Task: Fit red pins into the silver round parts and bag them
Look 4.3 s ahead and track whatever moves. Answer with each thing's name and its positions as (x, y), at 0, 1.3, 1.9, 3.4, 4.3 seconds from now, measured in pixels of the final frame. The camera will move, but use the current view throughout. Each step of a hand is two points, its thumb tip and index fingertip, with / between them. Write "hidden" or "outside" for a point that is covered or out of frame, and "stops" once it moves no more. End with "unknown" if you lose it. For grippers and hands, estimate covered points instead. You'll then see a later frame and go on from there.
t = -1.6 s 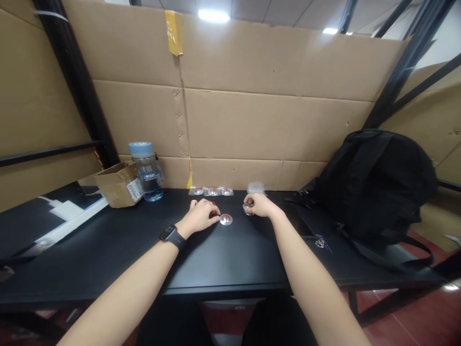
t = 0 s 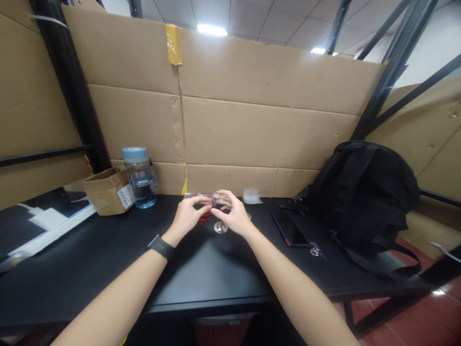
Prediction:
silver round disc: (220, 228) (220, 228) (220, 228) (219, 229) (224, 205)
silver round disc: (215, 202) (219, 209) (215, 221) (206, 209) (217, 206)
small red pin: (210, 202) (216, 209) (210, 216) (201, 205) (213, 204)
left hand: (211, 206)/(212, 203) (219, 211)/(220, 210) (211, 218)/(212, 221) (204, 207)/(204, 209) (216, 205)/(215, 207)
right hand: (212, 211)/(216, 195) (221, 205)/(222, 210) (243, 208)/(241, 208) (217, 229)/(216, 225) (219, 205)/(220, 206)

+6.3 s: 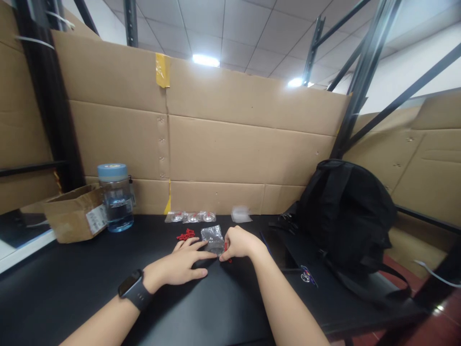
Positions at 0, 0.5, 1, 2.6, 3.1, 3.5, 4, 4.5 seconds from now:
silver round disc: (227, 248) (213, 247) (214, 236) (203, 232) (205, 224) (215, 220) (218, 209) (219, 207)
silver round disc: (226, 249) (212, 248) (213, 237) (203, 232) (204, 225) (215, 221) (218, 210) (219, 208)
small clear plastic bag: (212, 238) (209, 237) (211, 243) (203, 232) (203, 225) (213, 221) (217, 210) (219, 208)
left hand: (205, 274)/(216, 258) (201, 276)/(214, 260) (198, 275)/(211, 263) (195, 244)/(202, 241) (193, 239)/(195, 246) (192, 238)/(194, 243) (178, 241)/(181, 239) (186, 240)/(183, 245)
right hand: (221, 263)/(227, 254) (217, 257)/(215, 249) (215, 239)/(216, 231) (208, 253)/(202, 242) (212, 239)/(207, 230) (225, 233)/(220, 220) (225, 222)/(225, 217) (231, 240)/(228, 231)

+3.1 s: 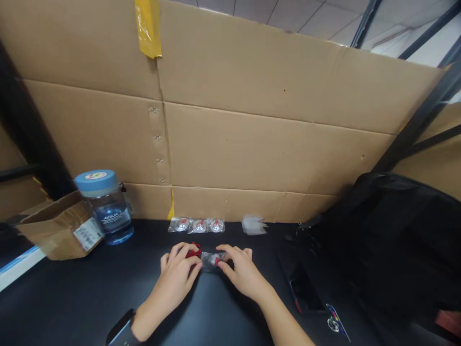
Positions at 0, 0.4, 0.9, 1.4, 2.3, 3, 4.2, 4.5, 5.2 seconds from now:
silver round disc: (213, 260) (226, 249) (229, 231) stops
silver round disc: (212, 261) (226, 250) (229, 232) stops
silver round disc: hidden hidden (242, 262) (245, 257) (210, 272) (212, 273) (217, 292) stops
silver round disc: hidden hidden hidden hidden (241, 258) (241, 258) (242, 256) (217, 268) (211, 274)
small clear plastic bag: (211, 260) (224, 249) (229, 231) stops
small red pin: hidden hidden hidden (194, 265) hidden (205, 280) (217, 295) hidden hidden
left hand: (198, 263)/(201, 268) (198, 262)/(200, 266) (182, 265)/(185, 261) (191, 263)/(188, 269) (207, 272)/(212, 274) (204, 269)/(211, 267) (202, 267)/(202, 267) (208, 270)/(209, 272) (207, 273)/(211, 275)
right hand: (221, 265)/(216, 252) (236, 253)/(230, 236) (236, 238)/(236, 230) (243, 264)/(240, 252) (208, 291)/(215, 265) (218, 277)/(216, 281) (240, 264)/(235, 254) (217, 284)/(216, 262) (209, 294)/(214, 267)

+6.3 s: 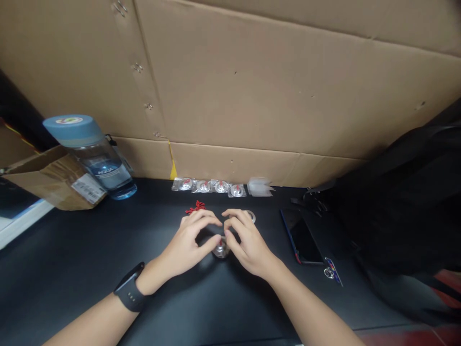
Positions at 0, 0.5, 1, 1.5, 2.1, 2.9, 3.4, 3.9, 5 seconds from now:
silver round disc: (221, 250) (221, 250) (221, 249) (229, 230) (222, 231) (227, 230) (260, 209) (263, 211) (263, 215)
silver round disc: (223, 234) (224, 248) (213, 225) (218, 226) (218, 231) (225, 229) (259, 209) (262, 211) (264, 216)
small red pin: hidden hidden (221, 246) (230, 224) (229, 231) (233, 232) (262, 209) hidden hidden
small red pin: hidden (222, 245) (208, 223) (214, 227) (215, 232) (219, 229) hidden hidden hidden
left hand: (218, 234)/(221, 227) (222, 247)/(227, 244) (207, 222)/(207, 226) (216, 225)/(214, 231) (219, 231)/(217, 234) (219, 232)/(220, 234) (216, 235)/(218, 239) (215, 232)/(216, 236) (217, 243)/(226, 220)
right hand: (228, 231)/(224, 234) (239, 253)/(233, 249) (221, 249)/(222, 251) (231, 223)/(230, 228) (223, 238)/(219, 223) (231, 240)/(222, 219) (258, 216)/(257, 206) (259, 210)/(259, 200) (258, 218)/(247, 212)

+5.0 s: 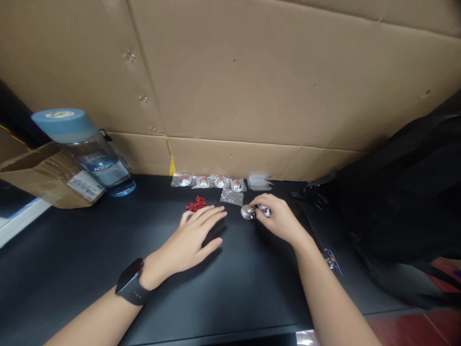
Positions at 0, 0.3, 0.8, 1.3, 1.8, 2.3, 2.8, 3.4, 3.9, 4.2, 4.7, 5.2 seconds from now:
silver round disc: (264, 210) (264, 207) (262, 212) (266, 212) (266, 214) (253, 225) (241, 237) (243, 241) (237, 234) (231, 232) (224, 219) (226, 220)
silver round disc: (264, 210) (263, 208) (261, 213) (266, 213) (265, 215) (251, 226) (240, 238) (242, 242) (237, 235) (231, 233) (224, 219) (226, 221)
small clear plastic bag: (232, 197) (232, 197) (232, 197) (232, 197) (232, 197) (232, 225) (220, 216) (221, 215) (226, 213) (225, 212) (222, 224) (226, 225)
small red pin: hidden hidden hidden hidden hidden (254, 222) (242, 232) (242, 237) (237, 230) (233, 230) (227, 217) (227, 217)
left hand: (218, 238)/(227, 215) (219, 239)/(225, 220) (224, 225)/(229, 208) (190, 203)/(194, 200) (205, 221)/(210, 216) (215, 241)/(219, 234) (215, 250)/(223, 238) (215, 250)/(232, 239) (218, 255)/(233, 244) (216, 255)/(234, 245) (211, 250)/(228, 254) (215, 232)/(215, 232)
right hand: (259, 213)/(248, 207) (267, 212)/(257, 198) (267, 216)/(254, 207) (274, 218)/(257, 208) (275, 222)/(261, 210) (257, 234)/(242, 224) (248, 249)/(235, 237) (243, 254)/(242, 240) (233, 242)/(238, 235) (238, 237)/(236, 235) (231, 230)/(230, 222) (237, 229)/(237, 230)

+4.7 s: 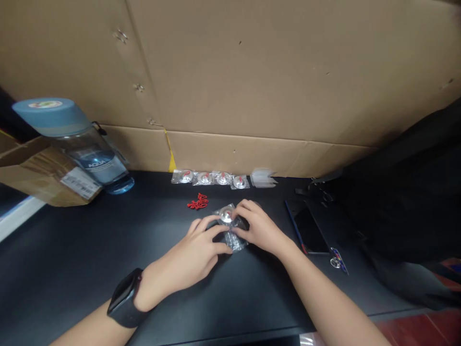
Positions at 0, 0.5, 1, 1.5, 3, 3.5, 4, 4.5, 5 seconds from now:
silver round disc: (228, 216) (229, 217) (232, 221) (231, 215) (226, 221) (222, 213) (188, 183) stops
silver round disc: (228, 217) (229, 218) (232, 222) (231, 216) (226, 222) (222, 214) (188, 184) stops
small clear plastic bag: (230, 228) (230, 226) (230, 221) (231, 216) (225, 221) (221, 214) (187, 183) stops
left hand: (214, 249)/(232, 253) (218, 231)/(218, 230) (213, 221)/(209, 230) (224, 246)/(224, 247) (216, 221)/(216, 224) (210, 212)/(209, 213) (180, 187)/(175, 184) (189, 203)/(203, 197) (191, 202)/(194, 204)
right hand: (234, 228)/(234, 220) (241, 227)/(241, 228) (243, 223)/(247, 229) (245, 217)/(245, 211) (237, 224)/(229, 214) (239, 218)/(236, 204) (250, 213)/(244, 205) (253, 216)/(245, 208) (251, 224)/(247, 208)

